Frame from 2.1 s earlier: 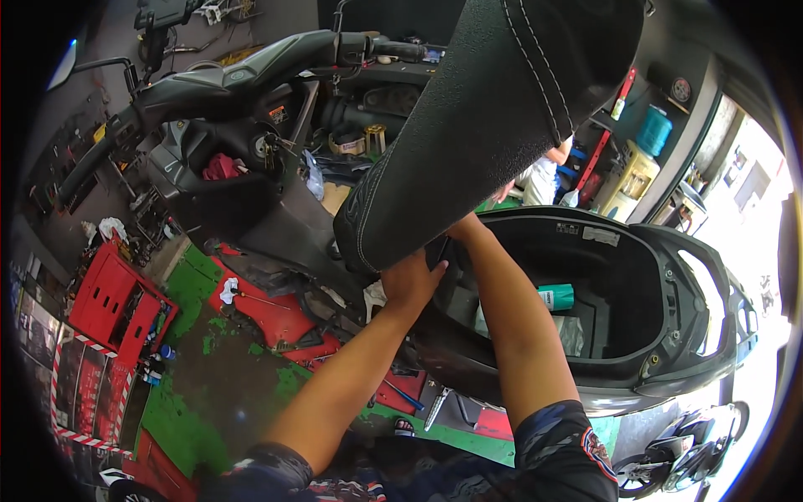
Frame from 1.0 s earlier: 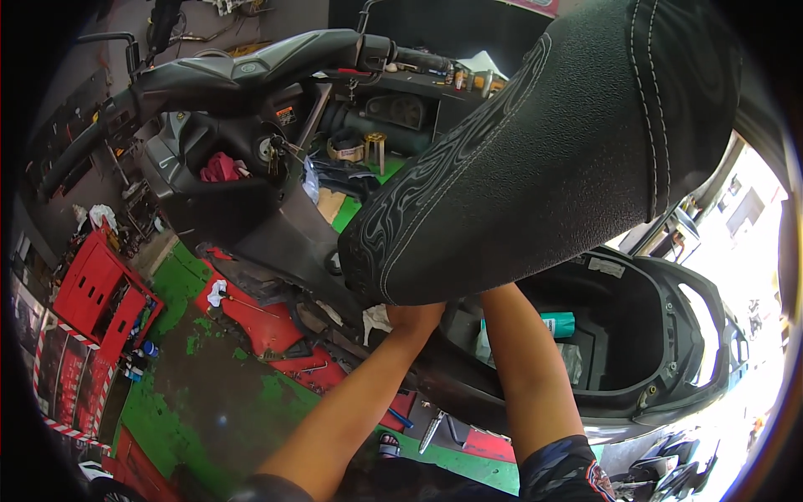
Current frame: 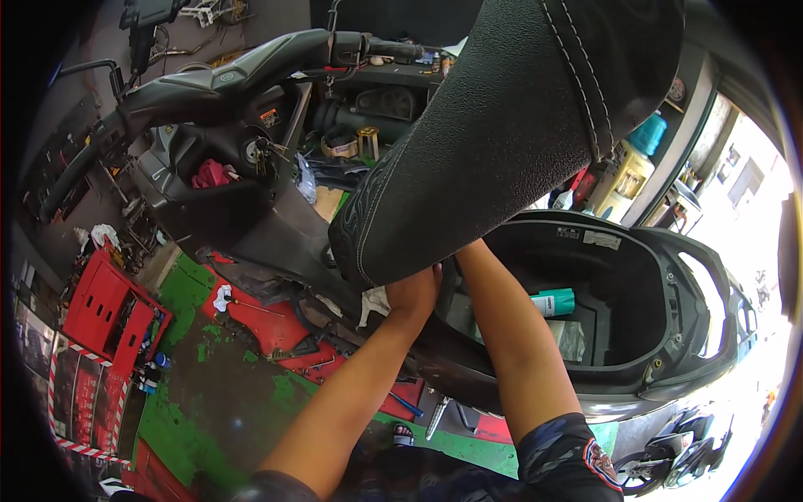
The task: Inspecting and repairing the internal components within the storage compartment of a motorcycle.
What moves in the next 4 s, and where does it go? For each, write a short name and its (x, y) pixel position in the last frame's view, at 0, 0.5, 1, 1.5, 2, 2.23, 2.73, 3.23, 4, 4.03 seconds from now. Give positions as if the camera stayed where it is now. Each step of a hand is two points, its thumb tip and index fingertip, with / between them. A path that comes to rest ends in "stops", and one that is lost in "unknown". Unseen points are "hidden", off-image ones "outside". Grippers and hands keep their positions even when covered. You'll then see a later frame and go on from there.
black plastic battery cover: hidden (440, 255) (412, 232) (400, 254) (413, 256) (431, 254) (497, 331) (486, 361) (335, 408) (335, 409)
crumpled white rag: (373, 304) (374, 296) (362, 285) (352, 326) (341, 371) (337, 392) (397, 373) (405, 362) (307, 430) (307, 431)
yellow and black screwdriver: hidden hidden (442, 244) (437, 258) (431, 273) (469, 273) (559, 314) hidden hidden hidden
left hand: (441, 264)/(426, 259) (434, 258)/(422, 255) (421, 247)/(405, 245) (398, 319)/(392, 311) (333, 350)/(328, 342) (339, 345)/(334, 337) (440, 319)/(445, 299) (453, 319)/(471, 308) (327, 390)/(329, 374) (326, 391)/(329, 376)
right hand: (419, 207)/(416, 199) (418, 203)/(414, 197) (429, 213)/(433, 229) (418, 232)/(420, 241) (426, 237)/(427, 246) (455, 232)/(459, 242) (541, 295)/(533, 307) (513, 336)/(518, 349) (343, 387)/(337, 371) (341, 389)/(335, 372)

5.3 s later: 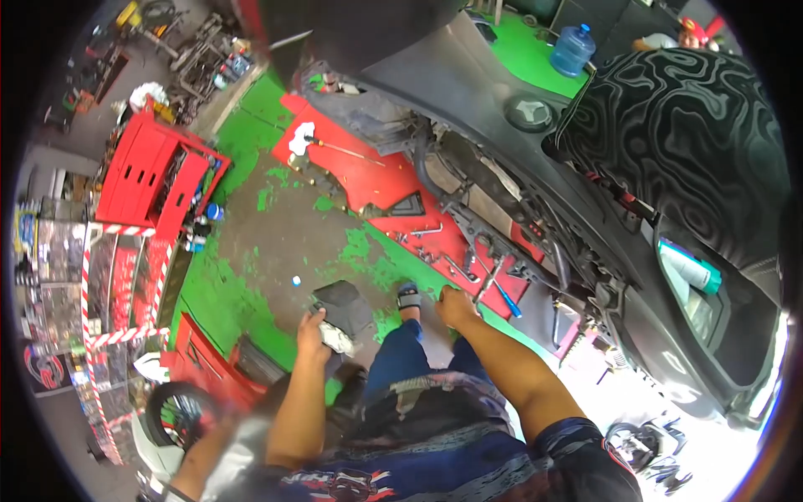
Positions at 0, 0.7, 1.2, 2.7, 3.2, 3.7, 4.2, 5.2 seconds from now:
black plastic battery cover: (343, 306) (365, 196) stops
crumpled white rag: (336, 338) (358, 229) (345, 255) (567, 198) (561, 188) (555, 178) (549, 169) (548, 163)
yellow and black screwdriver: hidden hidden (446, 306) hidden (708, 156) hidden hidden hidden
left hand: (325, 309)/(324, 305) (341, 209)/(349, 206) (339, 231)/(343, 234) (625, 178)/(633, 155) (651, 162)/(652, 141) (589, 185)/(589, 171) (604, 176)/(603, 150) (599, 178)/(604, 159)
right hand: (440, 302)/(445, 298) (441, 268)/(449, 262) (439, 315)/(442, 292) (697, 140)/(702, 126) (707, 149)/(711, 144) (669, 147)/(674, 123) (645, 162)/(645, 141) (616, 169)/(614, 139)

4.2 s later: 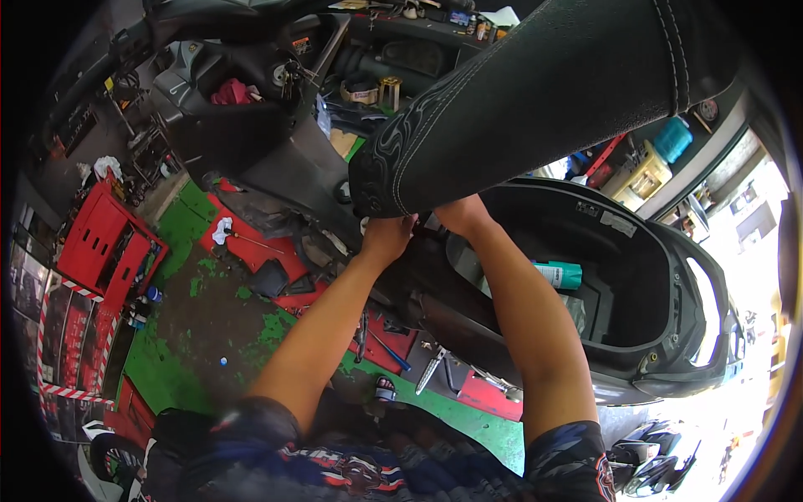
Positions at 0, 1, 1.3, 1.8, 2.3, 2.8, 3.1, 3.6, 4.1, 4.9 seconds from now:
left hand: (415, 221)/(413, 201) (412, 224)/(417, 208) (416, 217)/(417, 209) (420, 225)/(422, 218) (414, 220)/(415, 214) (418, 223)/(418, 214) (418, 223)/(419, 211) (414, 223)/(413, 216) stops
right hand: (424, 195)/(423, 179) (406, 210)/(402, 187) (411, 212)/(401, 193) (418, 208)/(407, 194) (407, 204)/(402, 191) (412, 208)/(403, 192) (416, 206)/(408, 190) (409, 203)/(402, 186) (413, 201)/(405, 186) (408, 207)/(398, 190)

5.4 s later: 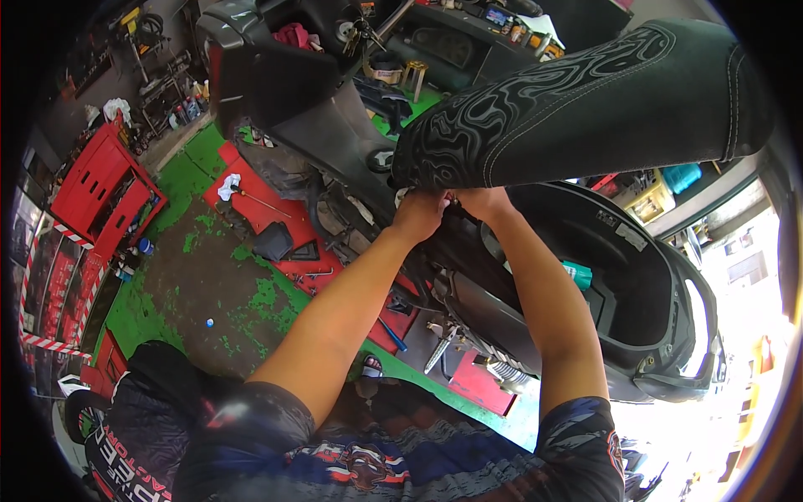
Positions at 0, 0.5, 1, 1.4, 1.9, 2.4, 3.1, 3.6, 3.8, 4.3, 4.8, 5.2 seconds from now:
right hand: (453, 184)/(446, 164) (451, 184)/(445, 166) (449, 180)/(443, 161) (452, 181)/(446, 162) (454, 180)/(448, 164) (454, 179)/(449, 162) (449, 184)/(443, 164) (453, 181)/(448, 164) (450, 186)/(447, 167) (459, 175)/(455, 160) (446, 200)/(444, 180) (446, 194)/(445, 189)

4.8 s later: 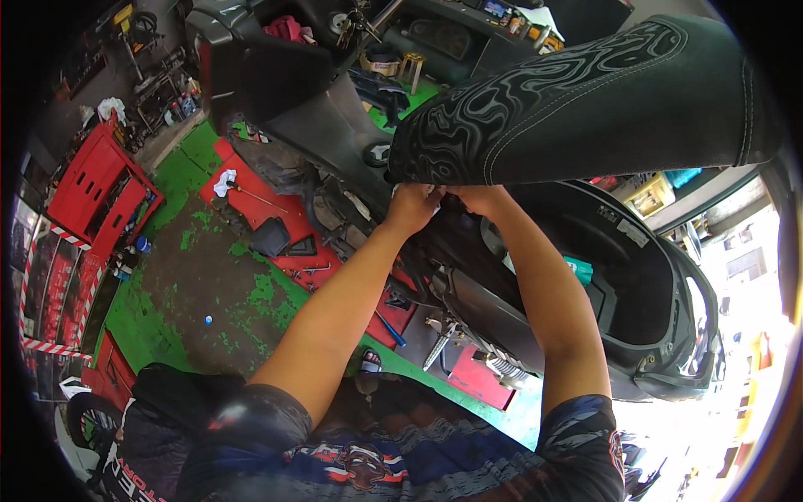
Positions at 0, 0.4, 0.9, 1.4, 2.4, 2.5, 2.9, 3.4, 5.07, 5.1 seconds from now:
right hand: (443, 195)/(441, 174) (444, 188)/(442, 183) (447, 184)/(443, 162) (447, 185)/(441, 162) (453, 183)/(449, 161) (456, 189)/(449, 169) (459, 198)/(456, 179) (458, 198)/(455, 186) (451, 197)/(447, 173) (451, 197)/(447, 172)

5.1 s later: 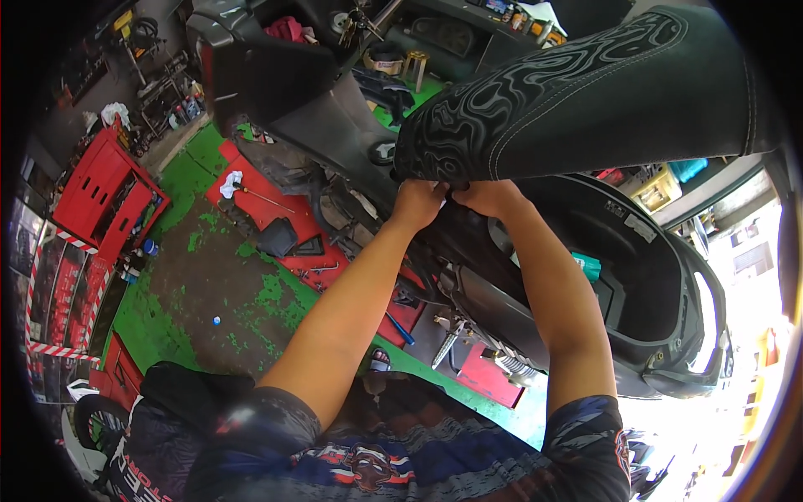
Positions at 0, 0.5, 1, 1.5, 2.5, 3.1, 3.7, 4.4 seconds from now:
left hand: (444, 186)/(446, 169) (445, 186)/(446, 170) (442, 185)/(443, 172) (445, 182)/(443, 173) (445, 186)/(445, 171) (441, 184)/(441, 171) (463, 185)/(459, 170) (469, 151)/(472, 124)
right hand: (458, 193)/(454, 168) (459, 190)/(454, 170) (457, 187)/(455, 173) (454, 194)/(451, 168) (458, 192)/(454, 180) (455, 188)/(450, 174) (514, 142)/(507, 126) (466, 140)/(468, 115)

